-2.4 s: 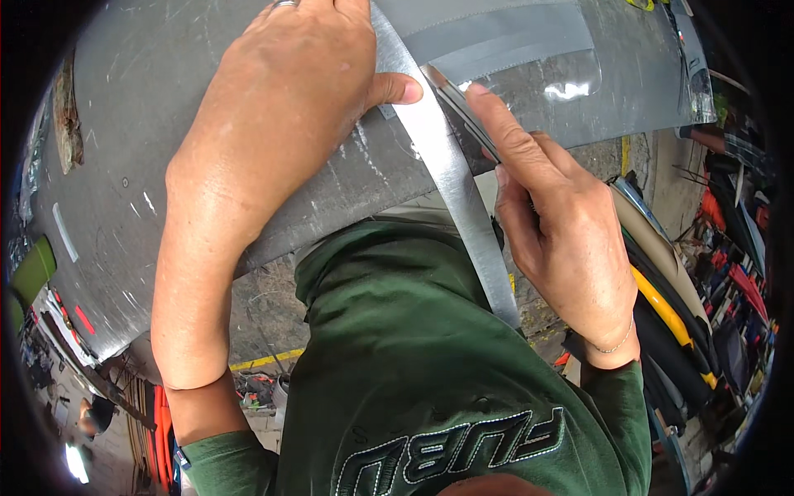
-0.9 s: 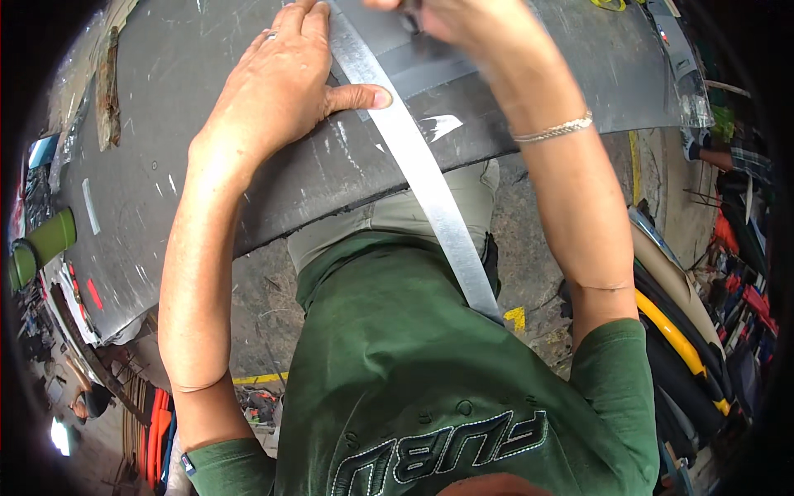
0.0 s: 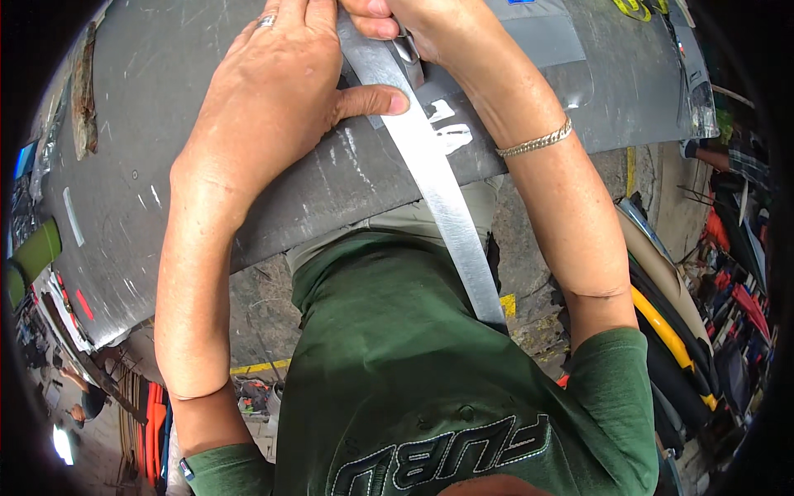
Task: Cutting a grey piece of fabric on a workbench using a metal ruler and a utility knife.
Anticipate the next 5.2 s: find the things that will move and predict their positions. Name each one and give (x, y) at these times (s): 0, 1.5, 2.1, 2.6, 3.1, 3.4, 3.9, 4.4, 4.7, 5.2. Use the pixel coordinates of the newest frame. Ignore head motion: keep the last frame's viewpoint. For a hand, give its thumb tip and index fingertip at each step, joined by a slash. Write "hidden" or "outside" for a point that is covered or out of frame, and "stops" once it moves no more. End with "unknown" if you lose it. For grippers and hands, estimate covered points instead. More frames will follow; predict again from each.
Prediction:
long metal ruler: (416, 143) (416, 144) (418, 143) (417, 146) (428, 123) (405, 110) (400, 114) (400, 105) (453, 49) (595, 94)
black and red utility knife: (407, 52) (404, 56) (404, 52) (404, 50) (546, 15) (621, 142) (610, 218) (481, 247) (543, 269) (576, 278)
grey fabric piece with flag patch: (527, 35) (527, 35) (527, 35) (527, 35) (527, 35) (527, 35) (527, 35) (527, 35) (527, 35) (401, 25)
left hand: (372, 92)/outside (378, 106)/(316, 4) (403, 101)/outside (398, 103)/outside (396, 85)/outside (391, 91)/outside (391, 97)/outside (341, 35)/outside (339, 86)/(345, 19) (385, 59)/outside

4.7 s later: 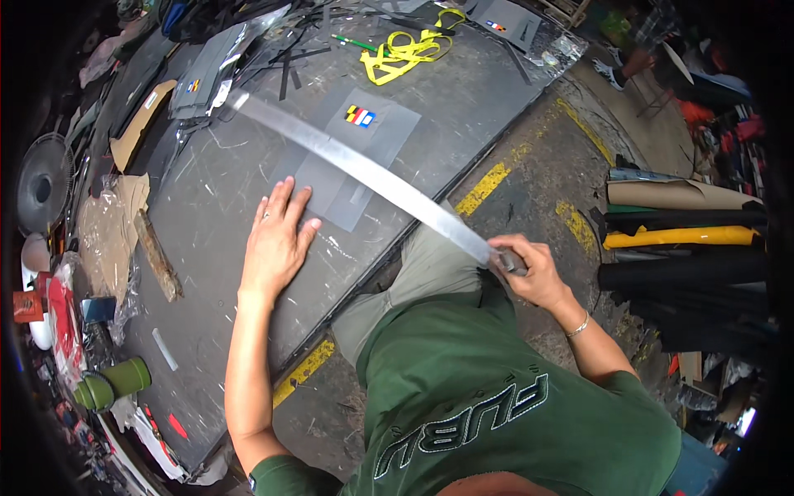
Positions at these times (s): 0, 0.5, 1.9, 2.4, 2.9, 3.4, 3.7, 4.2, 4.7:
long metal ruler: (366, 171) (453, 131) (352, 223) (353, 223) (353, 225) (353, 223) (350, 220) (342, 218) (344, 219)
black and red utility knife: (511, 260) (538, 248) (421, 272) (423, 266) (425, 261) (424, 256) (429, 263) (434, 265) (435, 267)
grey fabric piece with flag patch: (354, 151) (333, 175) (378, 167) stops
left hand: (321, 222)/(306, 186) (337, 197)/(304, 167) (338, 221)/(286, 179) (335, 219)/(286, 177) unknown
right hand: (502, 264)/(495, 243) (500, 258)/(512, 216) (434, 278)/(405, 231) (428, 277)/(404, 233) (428, 275)/(405, 236) (425, 270)/(406, 233) (431, 274)/(409, 238) stops

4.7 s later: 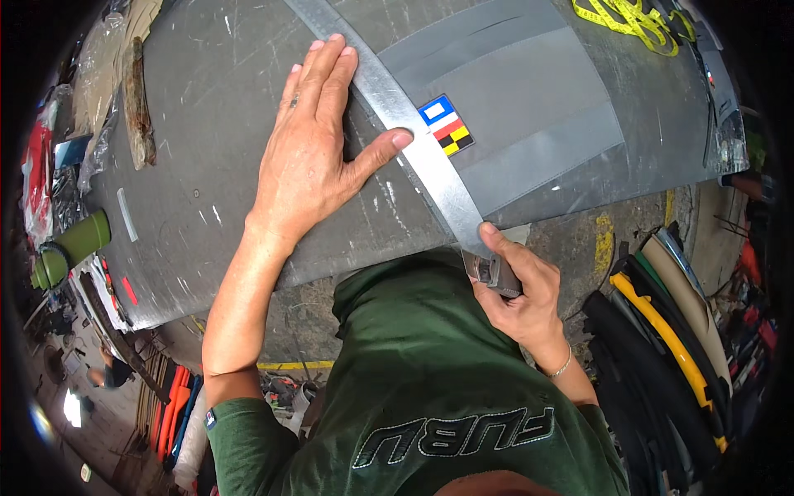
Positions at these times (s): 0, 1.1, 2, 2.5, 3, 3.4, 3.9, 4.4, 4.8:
long metal ruler: (419, 146) (432, 150) (436, 158) (422, 142) stops
black and red utility knife: (494, 273) (500, 265) (527, 172) (439, 113) (438, 112) (439, 111) (437, 106) (437, 106) (443, 109)
left hand: (408, 139)/(359, 50) (363, 101)/(355, 51) (424, 130)/(369, 41) (423, 146)/(388, 80) unknown
right hand: (487, 274)/(489, 225) (486, 268)/(494, 224) (534, 212)/(544, 148) (474, 166)/(449, 85) (477, 173)/(445, 85) (476, 172)/(445, 85) (483, 155)/(439, 84) (492, 160)/(443, 87) (490, 155)/(451, 91)

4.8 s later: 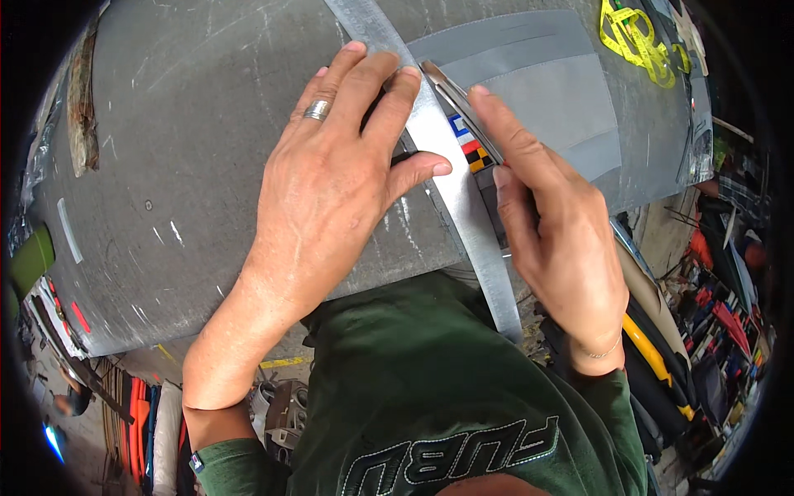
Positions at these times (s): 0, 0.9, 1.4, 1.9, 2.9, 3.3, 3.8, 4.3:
long metal ruler: (440, 149) (447, 168) (444, 160) (441, 159) (444, 159) (446, 169) (449, 184) (330, 211)
black and red utility knife: (469, 119) outside (401, 23) (397, 25) (403, 30) (401, 25) outside hidden
left hand: (435, 166)/(419, 77) (434, 161)/(405, 88) (427, 161)/(408, 90) (422, 162)/(408, 89) (425, 164)/(412, 89) (422, 157)/(406, 82) (436, 209)/(456, 141) (405, 82)/(363, 20)

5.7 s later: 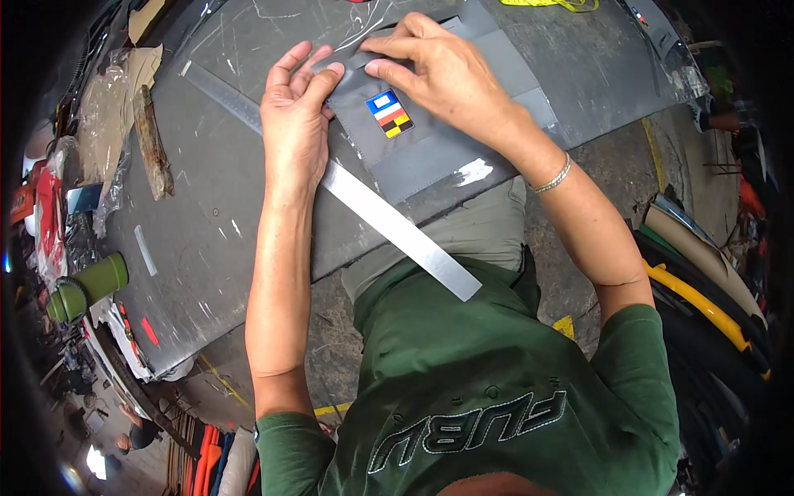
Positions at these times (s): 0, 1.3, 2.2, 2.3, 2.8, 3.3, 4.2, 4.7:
black and red utility knife: hidden outside outside outside outside outside outside (425, 10)
grey fabric piece with flag patch: (437, 112) (439, 106) (423, 111) (423, 107) (435, 102) (432, 124) (421, 112) (326, 201)
narrow dark fabric strip: (367, 52) (576, 10) hidden hidden hidden hidden hidden hidden
left hand: (339, 63)/(314, 46) (330, 66)/(299, 42) (308, 61)/(296, 39) (309, 62)/(298, 41) (324, 62)/(321, 49) (311, 61)/(310, 43) (287, 84)/(291, 33) (335, 204)/(310, 170)
right hand: (377, 71)/(372, 43) outside (479, 29)/(477, 7) (484, 24)/(481, 6) (512, 17)/(509, 0) (535, 62)/(512, 29) outside outside

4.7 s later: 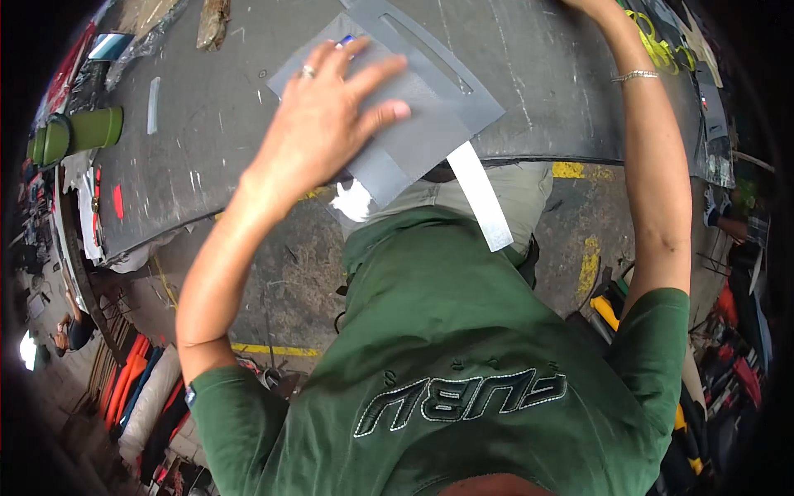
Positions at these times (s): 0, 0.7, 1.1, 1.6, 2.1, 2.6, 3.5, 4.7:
long metal ruler: (469, 171) (469, 171) (469, 171) (516, 105) (649, 103) (468, 111) (456, 111) (460, 110)
black and red utility knife: outside (589, 45) (568, 177) (595, 201) (654, 240) (516, 222) (515, 169) (518, 172)
grey fabric piece with flag patch: (397, 99) (373, 93) (374, 100) (418, 68) (472, 61) (507, 56) stops
left hand: (402, 108)/(389, 68) (376, 108)/(384, 56) (388, 146)/(384, 65) (382, 141)/(411, 33) (404, 104)/(403, 51) (441, 98)/(426, 27) (447, 119)/(436, 43) (448, 118)/(431, 43)
right hand: outside (585, 59)/(584, 43) (540, 193)/(542, 203) (583, 192)/(588, 180) (638, 218)/(635, 212) (487, 209)/(494, 200) (488, 168)/(468, 174) (483, 171)/(472, 178)

